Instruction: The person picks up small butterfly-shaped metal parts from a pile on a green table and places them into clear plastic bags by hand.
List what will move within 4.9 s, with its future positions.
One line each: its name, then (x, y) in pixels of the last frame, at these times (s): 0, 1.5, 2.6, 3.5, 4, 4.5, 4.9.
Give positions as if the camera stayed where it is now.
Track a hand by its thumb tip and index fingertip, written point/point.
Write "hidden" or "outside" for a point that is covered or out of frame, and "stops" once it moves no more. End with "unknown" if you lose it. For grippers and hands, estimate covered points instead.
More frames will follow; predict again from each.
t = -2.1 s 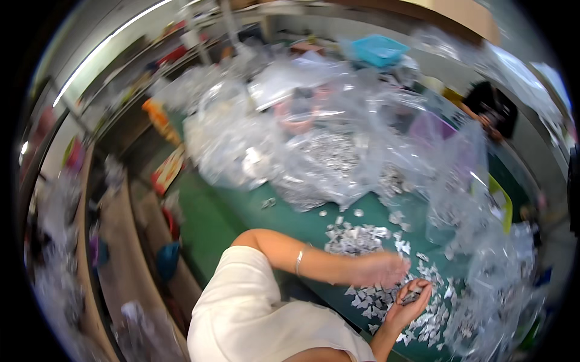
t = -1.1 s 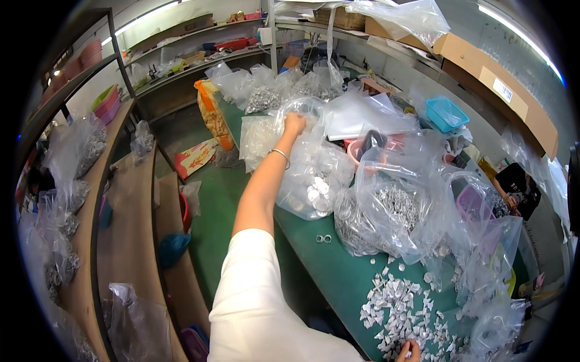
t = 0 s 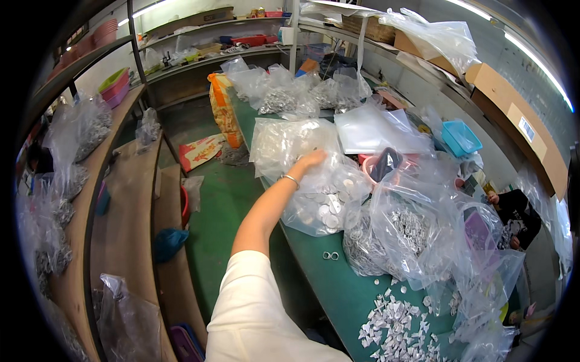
clear plastic bag: (324, 167) (312, 133) (331, 142) stops
left hand: (326, 153)/(318, 150) (319, 135)/(320, 133) (370, 319)/(378, 314) (381, 319)/(381, 314) (384, 320)/(388, 315) (379, 304)/(384, 307) (380, 315)/(384, 316)
right hand: outside outside (392, 336)/(395, 334) (403, 330)/(403, 329) (398, 320)/(404, 315) (420, 328)/(417, 325) (412, 322)/(417, 323)

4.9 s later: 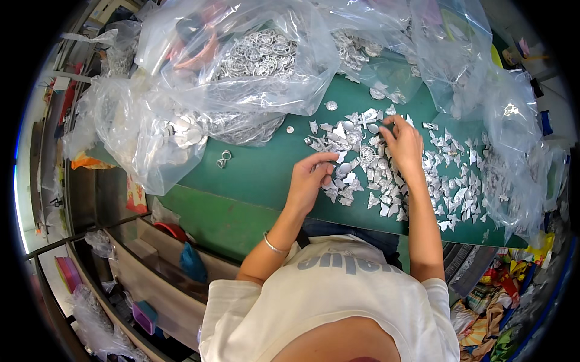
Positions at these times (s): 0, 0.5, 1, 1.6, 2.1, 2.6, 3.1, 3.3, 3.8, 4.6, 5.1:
rectangular metal tag: hidden hidden hidden (378, 119) (383, 135) (374, 160) (350, 164) (290, 152) (258, 156) stops
left hand: (329, 161)/(337, 155) (377, 147)/(372, 142) (385, 163)/(372, 146) (375, 152)/(370, 145) (364, 154)/(365, 153) (358, 160)/(361, 163) (337, 171)/(340, 168) (281, 163)/(285, 159) (316, 169)/(316, 161) (324, 176)/(330, 184) (332, 177)/(339, 182)
right hand: (381, 130)/(389, 125) (404, 145)/(406, 144) (400, 141)/(401, 134) (385, 126)/(390, 123) (393, 137)/(393, 139) (382, 151)/(379, 149) (386, 148)/(380, 148) (396, 160)/(391, 161) (386, 176)/(386, 169) (379, 180)/(378, 173) (375, 171)/(363, 169)

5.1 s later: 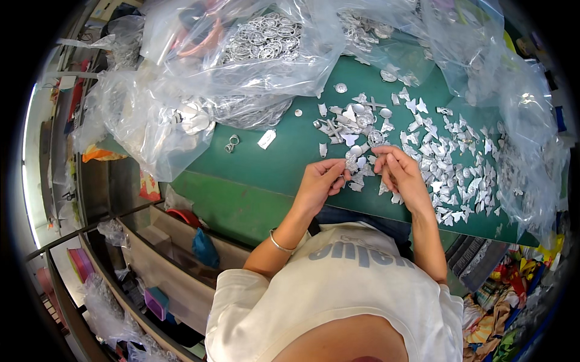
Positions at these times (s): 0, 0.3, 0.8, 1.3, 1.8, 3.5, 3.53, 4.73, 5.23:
handful of flat silver metal parts: hidden (384, 170) (386, 171) (388, 171) (391, 172) (405, 158) (407, 157) hidden (409, 160)
left hand: (342, 162)/(350, 167) (348, 166)/(358, 167) (349, 172)/(349, 160) (358, 170)/(363, 154) (366, 177)/(363, 169) (352, 130)/(347, 118) (352, 130)/(347, 119) (338, 113)/(337, 109) (372, 134)/(376, 132)
right hand: (387, 156)/(374, 154) (386, 152)/(369, 153) (398, 151)/(395, 163) (367, 176)/(372, 162) (394, 157)/(379, 158) (406, 134)/(402, 145) (406, 134)/(402, 146) (376, 122)/(371, 123) (419, 138)/(402, 137)

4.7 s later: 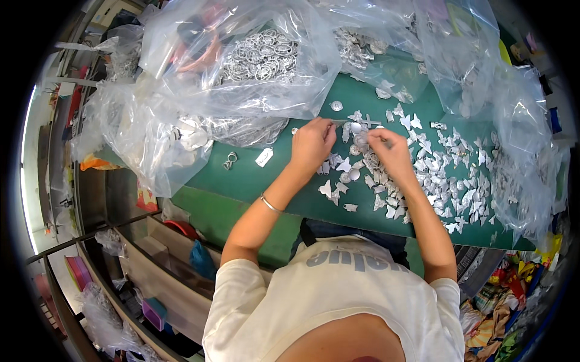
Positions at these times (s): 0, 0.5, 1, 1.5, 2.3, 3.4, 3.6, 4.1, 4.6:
handful of flat silver metal parts: hidden (400, 175) (444, 207) hidden hidden hidden hidden (420, 179) (418, 171)
few small metal pieces: hidden hidden hidden hidden hidden hidden hidden (376, 170) (363, 166)
left hand: (334, 130)/(333, 126) (367, 151)/(371, 149) (388, 160)/(391, 148) (398, 165)/(393, 158) (395, 150)/(392, 154) (391, 189)/(384, 174) (389, 188)/(384, 176) (395, 170)/(396, 172) (380, 158)/(383, 155)
right hand: (372, 139)/(367, 139) (413, 154)/(397, 154) (464, 185)/(460, 185) (408, 179)/(412, 168) (409, 180)/(412, 169) (408, 179)/(409, 170) (398, 180)/(402, 170) (429, 163)/(419, 160) (400, 172)/(406, 160)

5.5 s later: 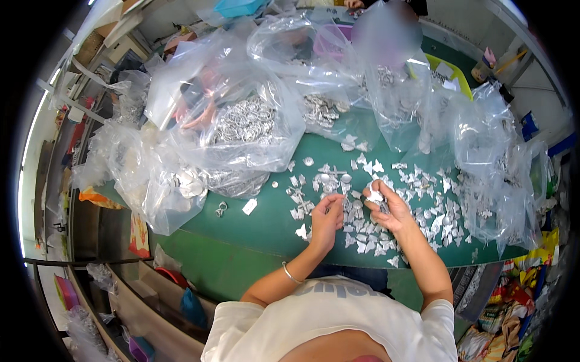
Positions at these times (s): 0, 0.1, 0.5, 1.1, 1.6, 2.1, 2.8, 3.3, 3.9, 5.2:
handful of flat silver metal parts: (376, 196) (374, 184) (345, 129) (305, 68) (305, 68) (305, 68) hidden hidden hidden hidden
few small metal pieces: (326, 209) (323, 207) (309, 211) (311, 212) hidden hidden hidden hidden hidden hidden
left hand: (340, 200)/(343, 197) (335, 198)/(338, 195) (321, 198)/(324, 194) (323, 201)/(327, 198) (350, 214)/(356, 208) (362, 219)/(362, 214) (367, 234)/(369, 225) (358, 239)/(360, 234) (380, 256)/(384, 245) (412, 246)/(416, 241)
right hand: (381, 181)/(374, 184) (372, 162)/(363, 166) (315, 98)/(315, 97) (306, 45)/(312, 48) (412, 216)/(416, 205) (371, 208)/(379, 194) (423, 222)/(428, 220) (538, 238)/(541, 236) (452, 238)/(458, 230) (465, 236)/(469, 238)

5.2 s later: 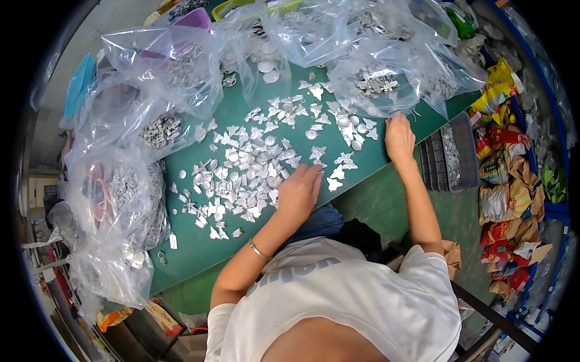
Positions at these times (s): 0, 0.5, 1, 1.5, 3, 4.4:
handful of butterfly-shaped metal parts: hidden hidden hidden (379, 142) (389, 136) hidden
left hand: (319, 175)/(320, 168) (359, 151)/(353, 147) (338, 136)/(338, 141) (339, 140)/(340, 146) (352, 114)/(343, 109) (305, 127)/(317, 130)
right hand: (387, 122)/(394, 120) (402, 113)/(401, 119) (374, 130)/(381, 130) (381, 129)/(372, 125) (373, 131)/(374, 128) (340, 157)/(357, 150)

